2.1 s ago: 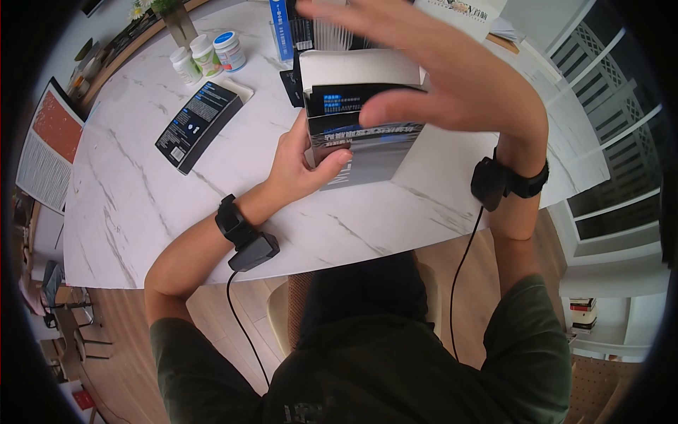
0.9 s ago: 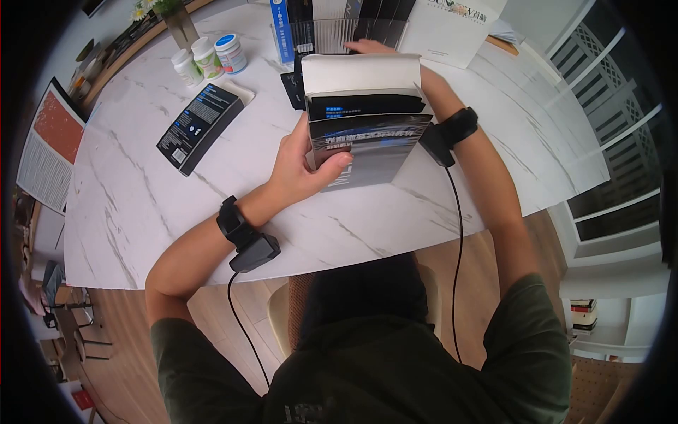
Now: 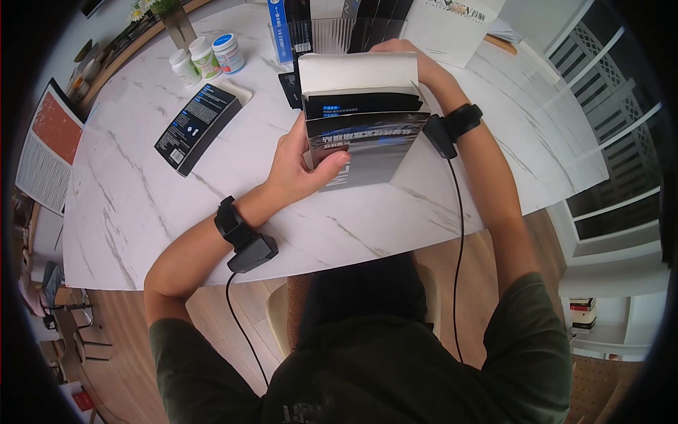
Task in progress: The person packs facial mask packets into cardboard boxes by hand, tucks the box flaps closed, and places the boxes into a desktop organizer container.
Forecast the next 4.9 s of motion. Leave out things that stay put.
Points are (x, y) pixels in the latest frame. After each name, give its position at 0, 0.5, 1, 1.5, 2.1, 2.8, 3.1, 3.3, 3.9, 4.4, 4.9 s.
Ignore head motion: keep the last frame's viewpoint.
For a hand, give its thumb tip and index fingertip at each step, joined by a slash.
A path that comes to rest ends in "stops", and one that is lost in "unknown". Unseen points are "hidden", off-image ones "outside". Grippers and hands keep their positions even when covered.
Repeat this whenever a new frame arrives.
black facial mask packet: hidden (339, 44) (378, 22) (404, 18) (375, 55) (362, 101) (358, 106) (362, 106) hidden hidden hidden
right hand: (371, 64)/(371, 60) (378, 38)/(376, 36) outside unknown

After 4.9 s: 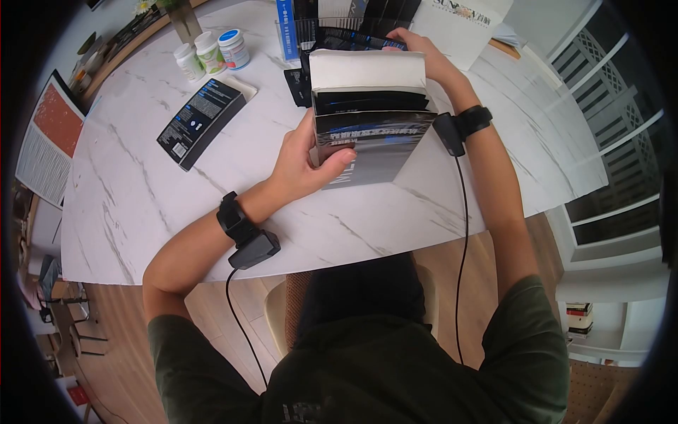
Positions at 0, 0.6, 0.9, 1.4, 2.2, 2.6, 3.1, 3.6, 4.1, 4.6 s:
open grey and black cardboard mask box: (371, 139) (370, 139) (369, 139) (371, 139) (374, 139) (377, 140) (377, 140) (377, 141) (373, 166) (375, 139)
black facial mask packet: hidden hidden hidden hidden hidden (310, 2) (338, 25) outside (336, 3) (361, 66)
black facial mask packet: (358, 41) (360, 40) (361, 40) (402, 24) outside outside (437, 14) (418, 26) (384, 80) (362, 254)
left hand: (351, 155)/(342, 109) (351, 155)/(342, 108) (351, 155)/(342, 108) (350, 155)/(342, 111) (351, 154)/(341, 111) (354, 157)/(338, 121) (356, 159)/(331, 136) (356, 159)/(330, 135) (351, 159)/(336, 118) (353, 150)/(339, 115)
right hand: (390, 48)/(387, 37) (392, 54)/(386, 48) (394, 37)/(399, 31) outside/(420, 0) outside outside outside outside (413, 33)/(385, 2) (396, 38)/(371, 14)

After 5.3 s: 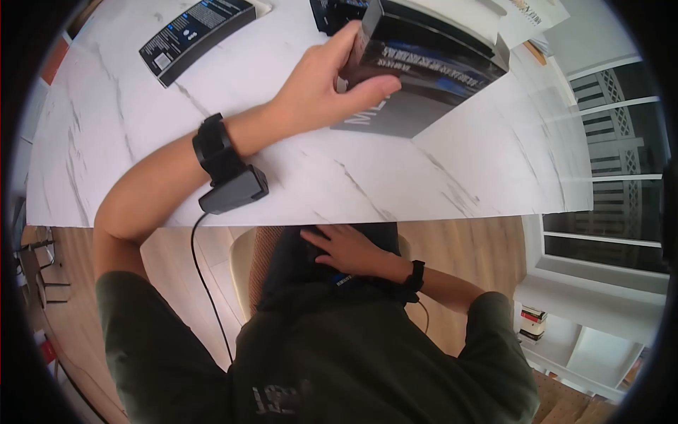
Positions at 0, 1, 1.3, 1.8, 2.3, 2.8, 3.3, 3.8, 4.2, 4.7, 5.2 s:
black facial mask packet: (339, 270) outside outside outside (491, 5) (434, 29) (431, 45) (428, 37) (428, 30) (426, 28) (426, 34)
left hand: (391, 86)/(363, 62) (390, 90)/(366, 54) (389, 96)/(364, 58) (388, 101)/(368, 54) (384, 103)/(372, 54) (384, 101)/(383, 44) (385, 107)/(383, 52) (387, 103)/(387, 47) (389, 100)/(387, 46) stops

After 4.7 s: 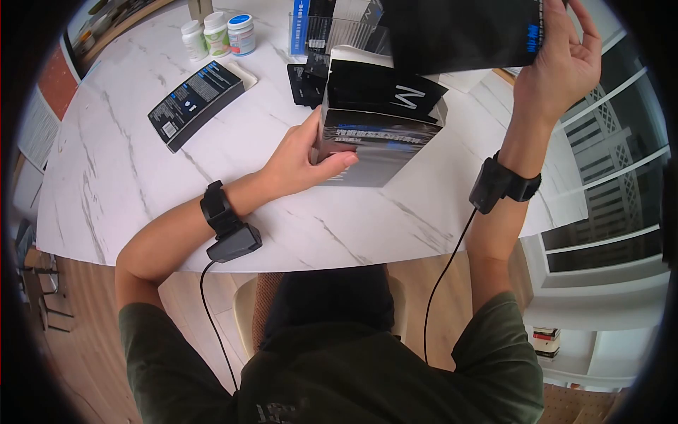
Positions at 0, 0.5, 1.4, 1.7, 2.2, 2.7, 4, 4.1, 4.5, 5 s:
black facial mask packet: (461, 32) (412, 30) (414, 55) (424, 58) (389, 94) (382, 105) hidden hidden hidden hidden
black facial mask packet: hidden hidden hidden hidden hidden hidden (393, 43) (406, 35) (461, 15) (396, 34)
right hand: (561, 10)/(567, 9) outside outside (507, 1)/outside (404, 66)/(396, 60) (398, 79)/(390, 70) (411, 54)/(415, 57) (428, 40)/(430, 41) outside outside

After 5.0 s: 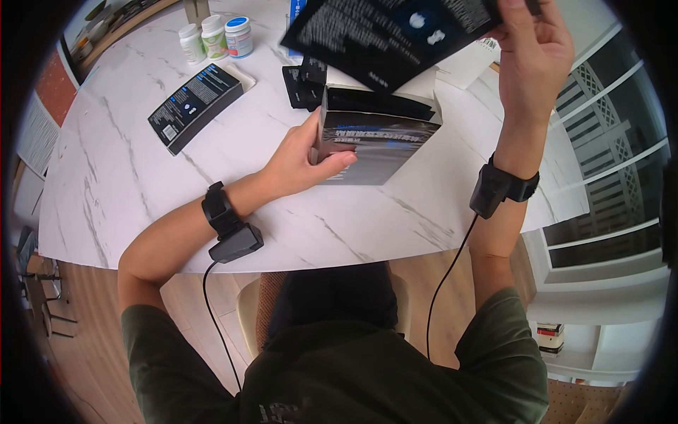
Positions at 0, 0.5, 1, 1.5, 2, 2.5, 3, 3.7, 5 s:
black facial mask packet: (392, 32) (411, 51) (412, 57) (397, 73) (368, 102) (379, 107) hidden hidden hidden
right hand: outside outside (481, 5)/outside (423, 59)/(400, 30) (397, 101)/(394, 95) (401, 35)/(387, 27) (367, 70)/(359, 61) (392, 68)/(388, 58) (568, 10)/outside

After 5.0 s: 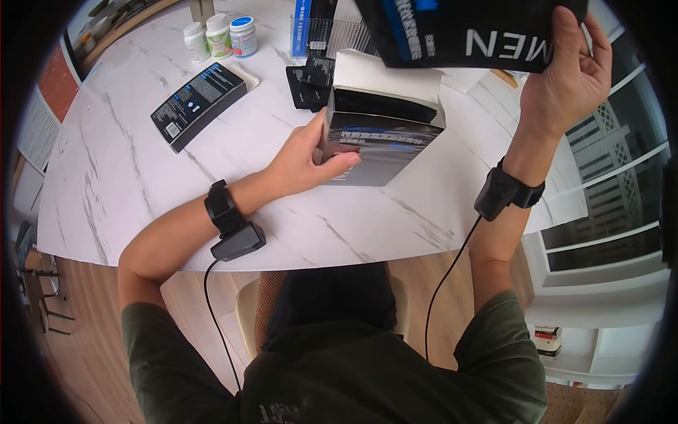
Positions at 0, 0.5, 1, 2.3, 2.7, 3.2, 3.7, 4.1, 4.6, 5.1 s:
black facial mask packet: (466, 30) (440, 71) (428, 83) (374, 98) (371, 106) (376, 97) (379, 107) (371, 106) (379, 109) hidden
right hand: (569, 18)/(579, 3) (505, 12)/outside (438, 32)/outside (395, 100)/(403, 87) (394, 108)/(396, 94) (394, 103)/(393, 93) (405, 96)/(410, 85) (398, 104)/(406, 99) (412, 103)/(414, 92) (369, 88)/(360, 62)

